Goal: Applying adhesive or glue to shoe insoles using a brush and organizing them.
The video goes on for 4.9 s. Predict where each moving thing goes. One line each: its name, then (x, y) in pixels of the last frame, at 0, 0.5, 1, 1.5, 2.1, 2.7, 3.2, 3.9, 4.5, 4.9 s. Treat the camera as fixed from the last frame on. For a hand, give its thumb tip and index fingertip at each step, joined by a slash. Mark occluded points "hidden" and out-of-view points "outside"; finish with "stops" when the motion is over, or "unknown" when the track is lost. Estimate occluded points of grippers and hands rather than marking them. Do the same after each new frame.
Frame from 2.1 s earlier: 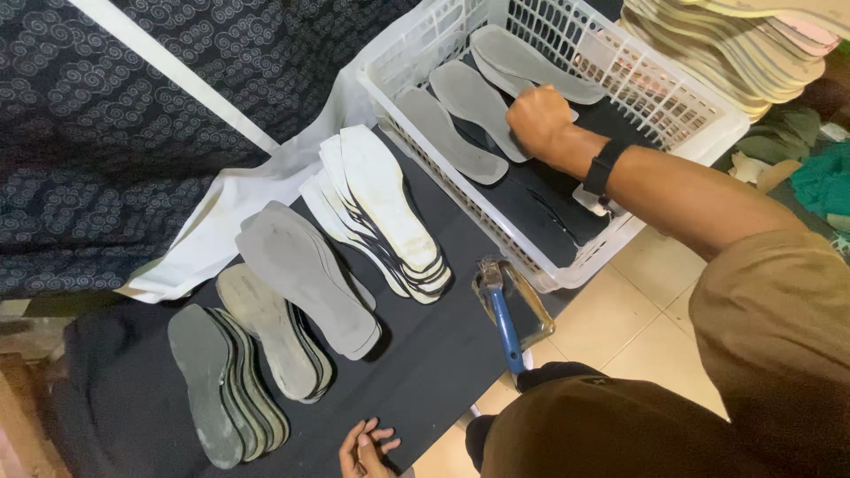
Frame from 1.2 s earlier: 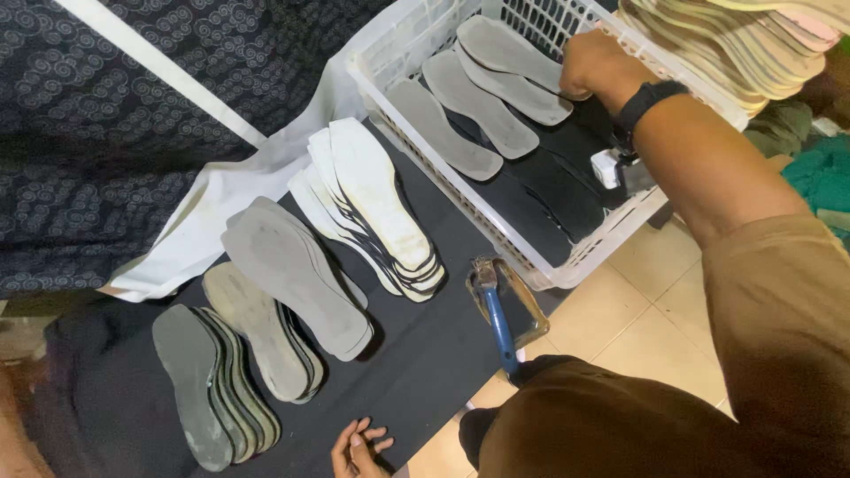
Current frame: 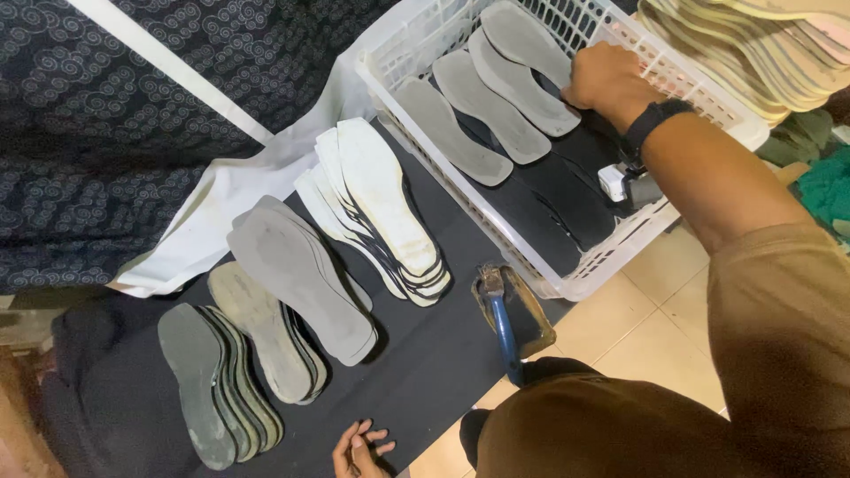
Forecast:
grey insole: (531, 46) (564, 101) hidden hidden hidden hidden hidden hidden hidden hidden
grey insole: (304, 280) (304, 280) (304, 280) (304, 280) (298, 301) outside (411, 404) (428, 392) stops
blue-handled glue brush: (501, 323) (501, 323) (501, 323) (501, 323) (501, 323) (501, 323) (501, 323) (513, 312) (540, 327) (549, 327)
left hand: (353, 435)/(354, 427) (365, 436)/(365, 423) (336, 468)/(341, 453) outside outside outside/(293, 449) (398, 407)/(407, 373) (398, 394)/(430, 367) (374, 423)/(431, 368) (379, 412)/(428, 369)

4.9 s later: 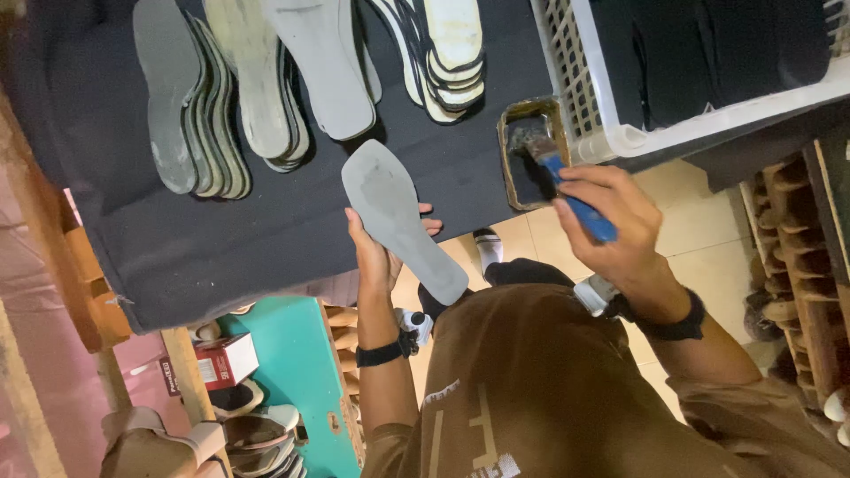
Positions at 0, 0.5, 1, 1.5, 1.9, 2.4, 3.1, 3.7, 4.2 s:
grey insole: (401, 220) (402, 225) (402, 238) (401, 234) (399, 233) (402, 234) (404, 225) stops
blue-handled glue brush: (564, 186) (575, 214) (577, 205) (412, 236) (412, 302) (395, 260) (437, 253) (443, 227) (448, 317)
left hand: (344, 208)/(411, 193) (351, 205)/(416, 195) (350, 211)/(415, 198) (361, 209)/(415, 200) (357, 210)/(412, 194) (358, 210)/(409, 197) (356, 205)/(410, 193) (366, 203)/(413, 189) (356, 203)/(413, 190)
right hand: (556, 200)/(564, 186) (557, 211)/(566, 203) (572, 201)/(577, 191) (425, 246)/(415, 231) (426, 307)/(413, 297) (417, 265)/(402, 254) (448, 268)/(434, 254) (439, 243)/(433, 232) (451, 317)/(444, 312)

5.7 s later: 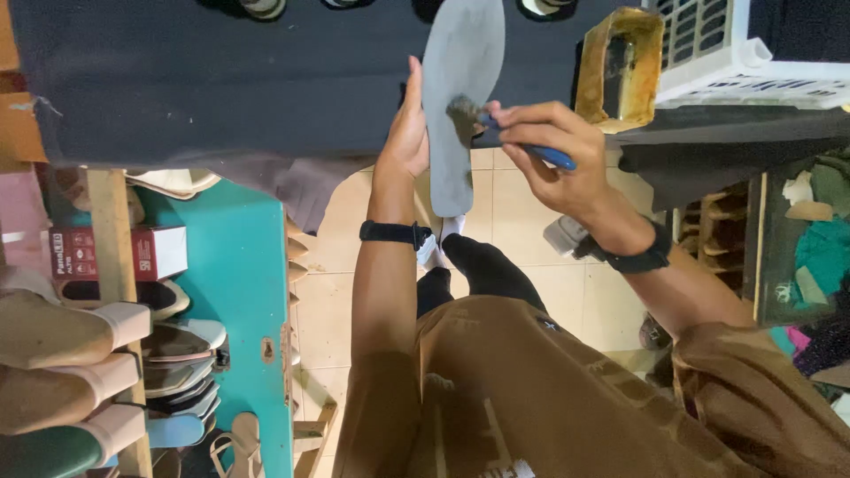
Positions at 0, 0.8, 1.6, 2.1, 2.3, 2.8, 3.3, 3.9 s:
grey insole: (456, 100) (450, 93) (458, 72) (453, 105) (449, 110) (449, 120) (450, 114) (451, 110)
blue-handled glue brush: (511, 134) (489, 131) (498, 160) (518, 56) (496, 129) (498, 99) (580, 107) (586, 64)
left hand: (408, 61)/(475, 65) (402, 55)/(467, 60) (413, 56)/(474, 66) (418, 84)/(466, 102) (408, 84)/(455, 94) (416, 96)/(452, 112) (411, 92)/(458, 110) (413, 86)/(462, 109)
right hand: (500, 155)/(500, 149) (495, 149)/(490, 138) (515, 159)/(508, 148) (568, 59)/(575, 35) (548, 129)/(544, 112) (563, 101)/(569, 72) (649, 99)/(652, 78) (623, 86)/(632, 44)

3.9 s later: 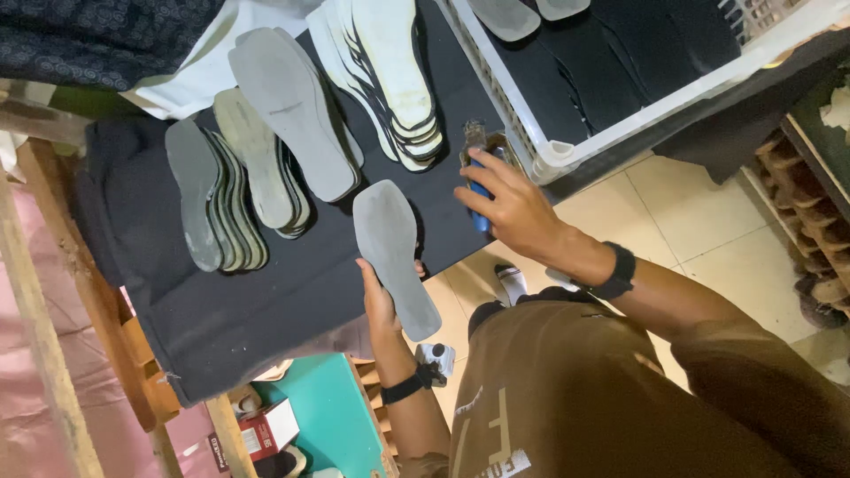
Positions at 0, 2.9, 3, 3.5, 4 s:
grey insole: (394, 258) hidden (535, 28) (552, 54) (544, 37)
blue-handled glue brush: (477, 177) (503, 174) stops
left hand: (356, 261)/(405, 249) (405, 247)/(409, 238) stops

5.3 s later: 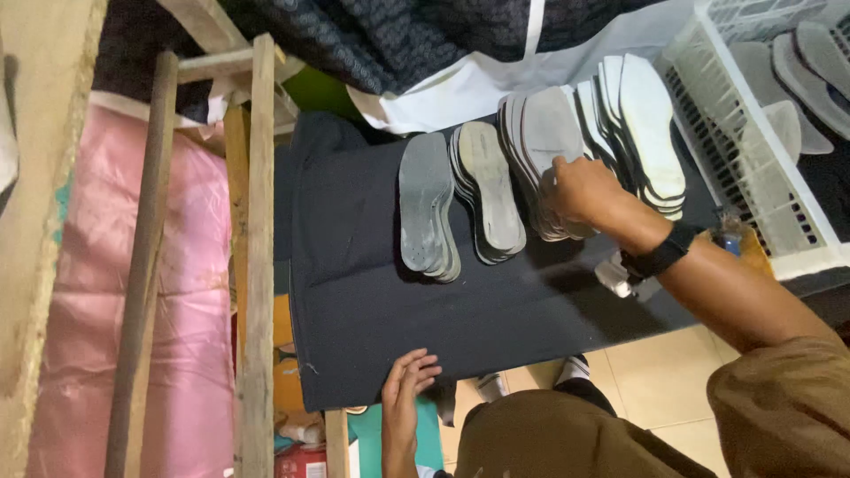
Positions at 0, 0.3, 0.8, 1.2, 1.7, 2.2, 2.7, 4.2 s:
grey insole with dark line: (555, 149) (549, 150) (546, 140) (565, 146) (608, 274) (637, 296) (640, 299) (620, 296)
blue-handled glue brush: (728, 234) (728, 234) (728, 234) (728, 234) (728, 234) (728, 234) (754, 240) (810, 271)
left hand: (411, 357)/(425, 347) (412, 347)/(426, 335) (447, 326)/(457, 318) (493, 316)/(500, 307) (588, 279)/(589, 263) (631, 289)/(634, 290) (630, 291)/(639, 293) (586, 298)/(624, 296)
right hand: (545, 187)/(563, 167) (549, 195)/(565, 171) (547, 195)/(573, 167) (570, 215)/(595, 186) (676, 339)/(672, 299) (787, 309)/(783, 273) (789, 289)/(781, 262) (841, 278)/outside

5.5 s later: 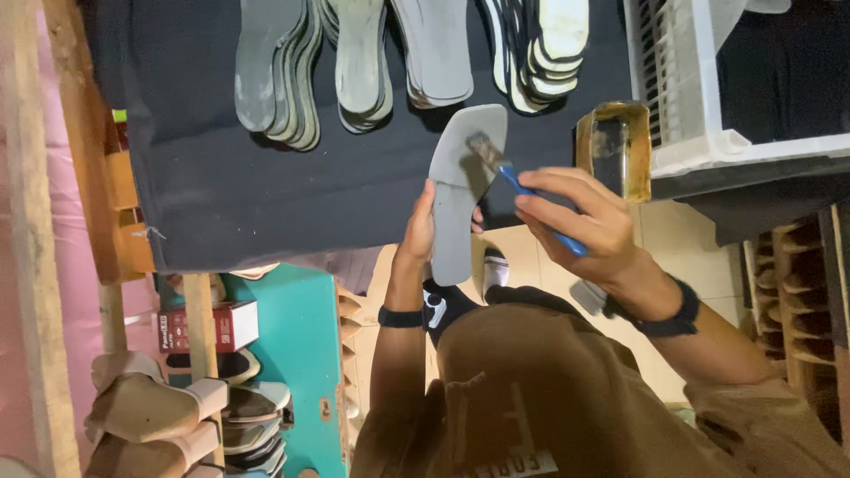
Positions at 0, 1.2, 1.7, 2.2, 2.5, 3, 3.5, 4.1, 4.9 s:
blue-handled glue brush: (526, 194) (497, 244) (514, 199) (515, 175) (500, 233) (489, 238) (514, 174) (492, 201) (470, 252)
left hand: (424, 180)/(472, 191) (416, 182)/(461, 180) (417, 176)/(462, 176) (421, 171)/(462, 172) (424, 169)/(466, 175) stops
right hand: (521, 210)/(523, 197) (488, 251)/(481, 249) (507, 212)/(503, 209) (498, 190)/(494, 186) (482, 241)/(479, 236) (475, 252)/(469, 249) (493, 195)/(487, 189) (474, 227)/(467, 220) (470, 272)/(455, 263)

